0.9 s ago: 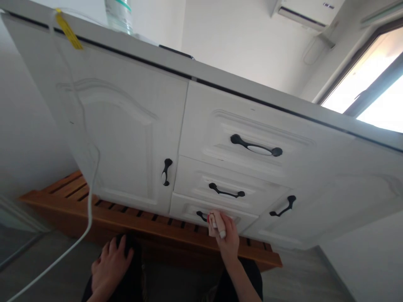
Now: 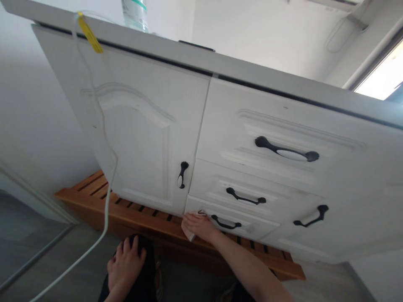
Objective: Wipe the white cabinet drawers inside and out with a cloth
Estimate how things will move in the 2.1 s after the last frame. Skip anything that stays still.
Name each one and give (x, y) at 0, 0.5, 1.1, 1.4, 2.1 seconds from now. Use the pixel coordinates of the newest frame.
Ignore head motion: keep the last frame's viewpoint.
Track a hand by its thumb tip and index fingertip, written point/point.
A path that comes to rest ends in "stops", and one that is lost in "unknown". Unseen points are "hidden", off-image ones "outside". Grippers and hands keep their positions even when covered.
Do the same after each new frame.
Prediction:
pale pink cloth: (191, 226) (240, 241) (245, 236) (240, 242) (242, 245)
left hand: (140, 246)/(136, 236) (142, 245)/(137, 236) (148, 243)/(142, 234) stops
right hand: (189, 225)/(184, 224) (241, 239)/(232, 242) (245, 232)/(240, 227) (243, 238)/(237, 235) (250, 248)/(243, 237)

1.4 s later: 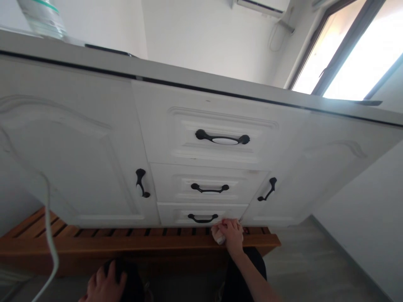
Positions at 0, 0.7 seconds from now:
right hand: (223, 228)/(217, 227) (232, 235)/(225, 227)

